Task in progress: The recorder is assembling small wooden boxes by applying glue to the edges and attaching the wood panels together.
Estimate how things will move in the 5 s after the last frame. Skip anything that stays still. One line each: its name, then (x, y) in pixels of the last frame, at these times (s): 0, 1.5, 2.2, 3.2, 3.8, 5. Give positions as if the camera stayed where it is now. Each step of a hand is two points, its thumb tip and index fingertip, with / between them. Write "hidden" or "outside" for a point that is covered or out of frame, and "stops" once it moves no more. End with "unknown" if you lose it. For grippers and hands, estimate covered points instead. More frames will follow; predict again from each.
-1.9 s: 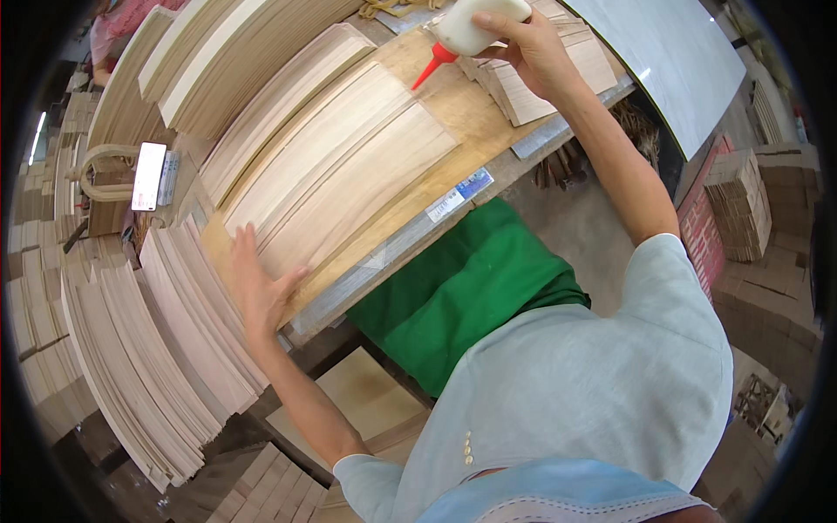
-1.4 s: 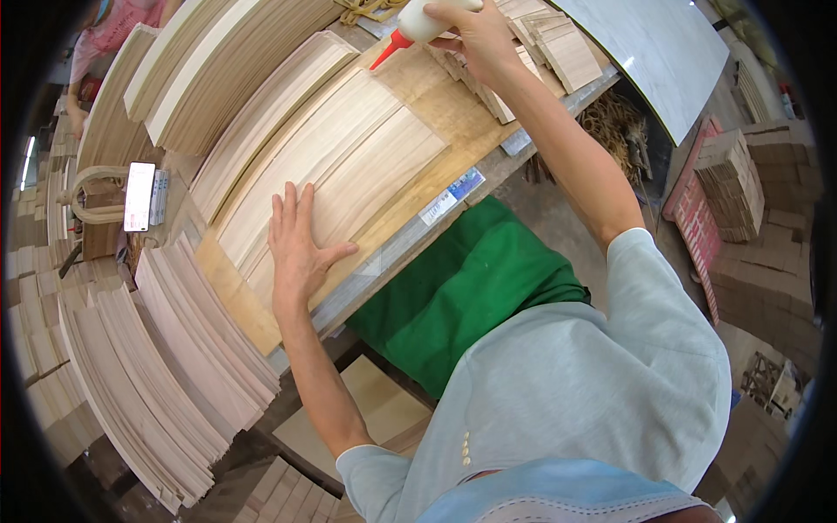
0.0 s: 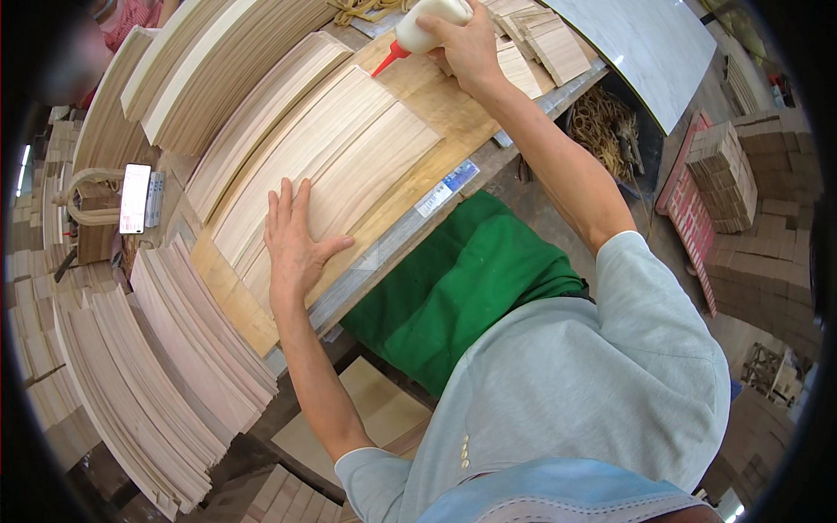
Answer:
white glue bottle with red nozzle: (428, 24) (499, 71) (395, 61) (197, 313) (179, 296) (163, 238)
right hand: (425, 21)/outside (498, 69)/(515, 44) (409, 49)/(391, 45) (200, 310)/(184, 285) (182, 288)/(162, 267) (152, 217)/(141, 196)

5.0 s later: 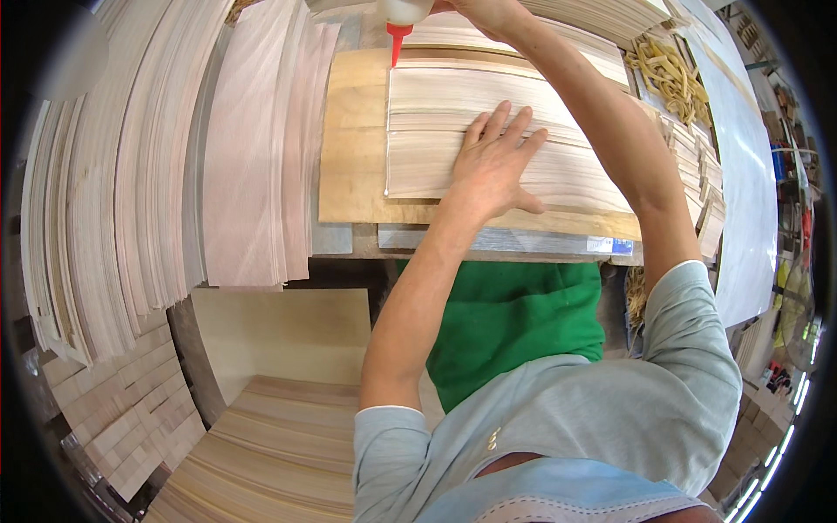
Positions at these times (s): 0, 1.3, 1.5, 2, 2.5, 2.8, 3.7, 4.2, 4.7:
white glue bottle with red nozzle: (405, 9) (660, 112) stops
thin pinkish plywood panel: hidden (247, 118) (239, 103) (465, 56) (554, 135) (535, 122) (528, 117) (540, 119) (550, 119)
left hand: (537, 207)/(545, 131) (278, 142)/(221, 121) (264, 143)/(213, 125) (391, 182)/(369, 109) (404, 151)/(399, 127) (389, 126)/(381, 105) (395, 111)/(387, 92) (475, 120)/(474, 92) (509, 120)/(502, 108)
right hand: outside (621, 134)/(615, 107) (634, 198)/(629, 168) (681, 177)/(698, 140) (648, 159)/(646, 147) (637, 145)/(635, 133) (639, 139)/(637, 127) (627, 141)/(626, 125) (665, 224)/(694, 220)

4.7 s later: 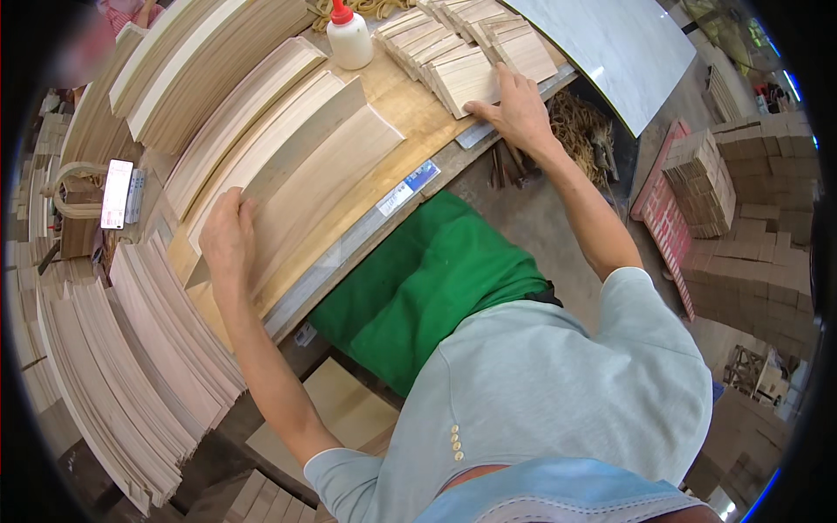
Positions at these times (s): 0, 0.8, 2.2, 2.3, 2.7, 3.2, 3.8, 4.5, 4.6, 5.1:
thin pinkish plywood panel: (281, 160) (275, 166) (265, 177) stops
small square wooden end panel: (468, 81) (391, 98) (386, 102) (386, 102) (386, 102) (377, 106) (375, 108) (370, 112) (367, 112) (381, 108)
small square wooden end panel: hidden (462, 73) (474, 69) (467, 74) (217, 298) (207, 304) stops
left hand: (248, 203)/(240, 201) (249, 200)/(238, 203) (369, 212)/(334, 182) (420, 205)/(385, 172) (241, 309)/(225, 308) (215, 314)/(205, 312) (218, 307)/(205, 305) (220, 308)/(208, 306) (221, 308)/(208, 306) (186, 253)/(156, 240)
right hand: (472, 102)/(502, 65) (401, 103)/(405, 76) (503, 57)/(499, 45) (495, 65)/(485, 51) (424, 94)/(413, 67) (406, 107)/(396, 82) (406, 107)/(395, 83) (405, 109)/(394, 84) (404, 109)/(393, 83) (434, 85)/(422, 71)

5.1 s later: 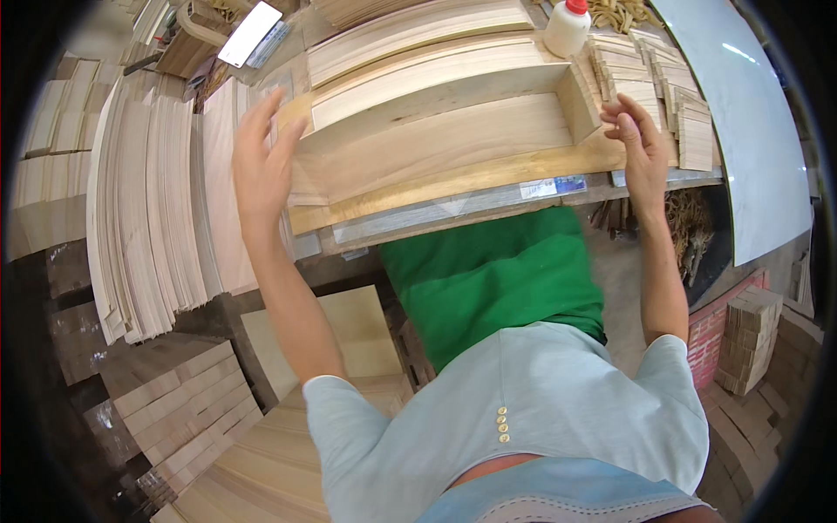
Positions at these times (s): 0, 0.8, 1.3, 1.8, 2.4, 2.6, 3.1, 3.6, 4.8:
long grooved wooden side panel: (442, 141) (442, 141) (442, 141) (442, 141) (442, 141) (442, 141) (442, 141) (442, 141) (444, 159)
long grooved wooden side panel: (421, 67) (421, 59) (366, 84) (392, 98) (449, 105) (461, 104) (464, 107) (451, 109) (439, 119)
small square wooden end panel: (578, 103) (578, 103) (578, 103) (578, 103) (578, 103) (578, 103) (586, 134) (591, 124) (579, 132)
left hand: (311, 122)/(282, 95) (352, 67)/(351, 50) (285, 56)/(290, 31) (414, 220)/(417, 149) (385, 186)/(378, 96) (400, 180)/(397, 94) (409, 179)/(406, 93) (357, 190)/(347, 97) (264, 168)/(286, 165)
right hand: (622, 116)/(614, 96) (608, 129)/(599, 118) (507, 205)/(467, 85) (577, 195)/(552, 79) (596, 139)/(584, 40) (589, 139)/(571, 45) (585, 136)/(560, 52) (591, 144)/(563, 58) (572, 74)/(560, 90)

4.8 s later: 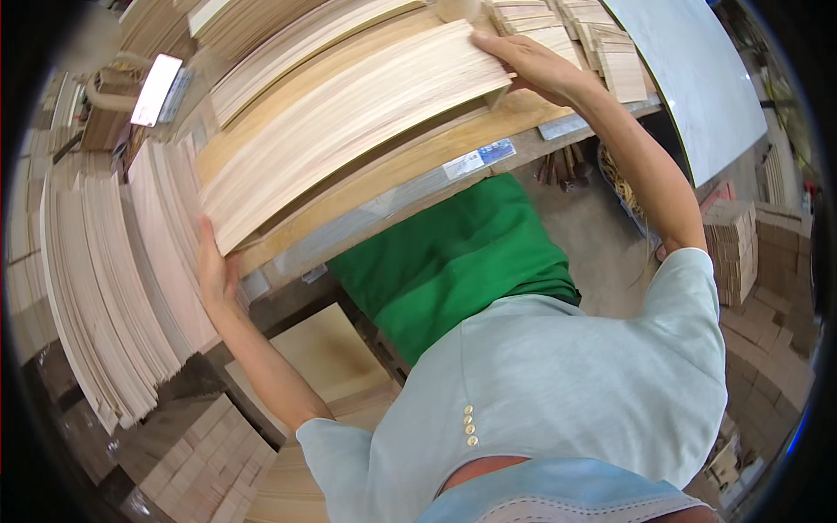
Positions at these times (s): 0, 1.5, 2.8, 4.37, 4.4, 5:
long grooved wooden side panel: (366, 160) (341, 70) (350, 65) (332, 74) stops
long grooved wooden side panel: (351, 122) (384, 152) (388, 158) (375, 149) (375, 149) (374, 140)
small square wooden end panel: (496, 95) (496, 46) (487, 63) (509, 40) stops
tan rubber band: hidden hidden outside (342, 111) (339, 111) (339, 87)
left hand: (196, 219)/(220, 207) (259, 242)/(212, 180) (284, 220)/(212, 164) (215, 226)/(201, 202) (217, 222)/(203, 197) (217, 177)/(225, 162)
right hand: (475, 38)/(470, 58) (526, 91)/(478, 13) outside (538, 25)/(519, 6) (532, 25)/(515, 5) (495, 9)/(482, 12)

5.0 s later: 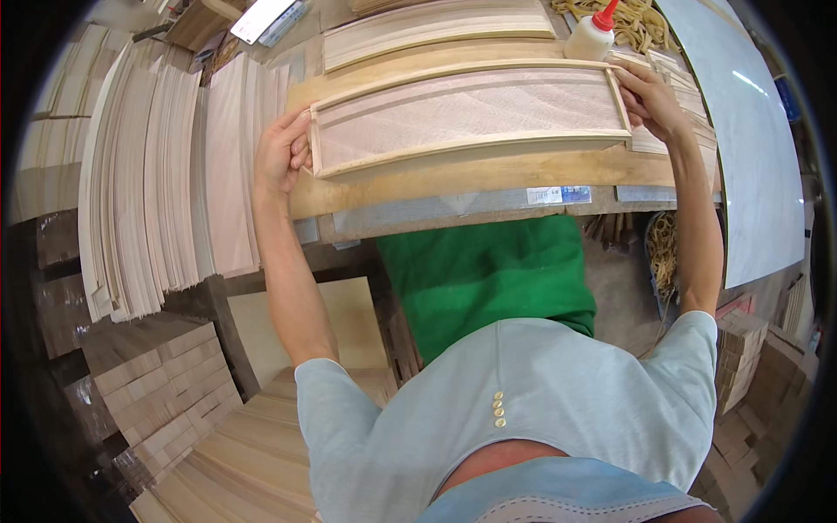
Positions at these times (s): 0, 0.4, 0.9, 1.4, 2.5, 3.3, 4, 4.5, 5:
long grooved wooden side panel: (458, 68) (470, 71) (471, 68) (476, 68) (465, 74) (476, 106) (492, 152) (508, 158) (508, 158)
long grooved wooden side panel: (471, 141) (481, 147) (484, 151) (485, 152) (479, 148) (477, 113) (475, 81) (472, 89) (472, 89)
thin pinkish plywood panel: (464, 109) (475, 112) (477, 112) (477, 112) (468, 115) (476, 159) (484, 123) (489, 131) (489, 131)
small square wooden end panel: (619, 102) (621, 105) (616, 104) (613, 103) (615, 103) (639, 149) (621, 110) (605, 117) (605, 117)
small square wooden end panel: (314, 141) (315, 140) (309, 145) (310, 145) (313, 145) (315, 189) (339, 142) (337, 149) (337, 149)
tan rubber band: (460, 81) (484, 154) (491, 155) (494, 156) hidden (476, 115) hidden hidden hidden
left hand: (309, 115)/(320, 105) (301, 116)/(310, 110) (298, 134)/(296, 119) (309, 159)/(303, 133) (302, 171)/(300, 140) (308, 183)/(303, 150) (346, 184)/(319, 107) (322, 189)/(286, 127) (301, 239)/(286, 205)
right hand: (616, 69)/(603, 66) (612, 74)/(600, 72) (611, 76)/(599, 67) (606, 71)/(595, 66) (615, 85)/(603, 65) (652, 128)/(625, 121) (630, 155)/(624, 71) (632, 50)/(628, 31) outside

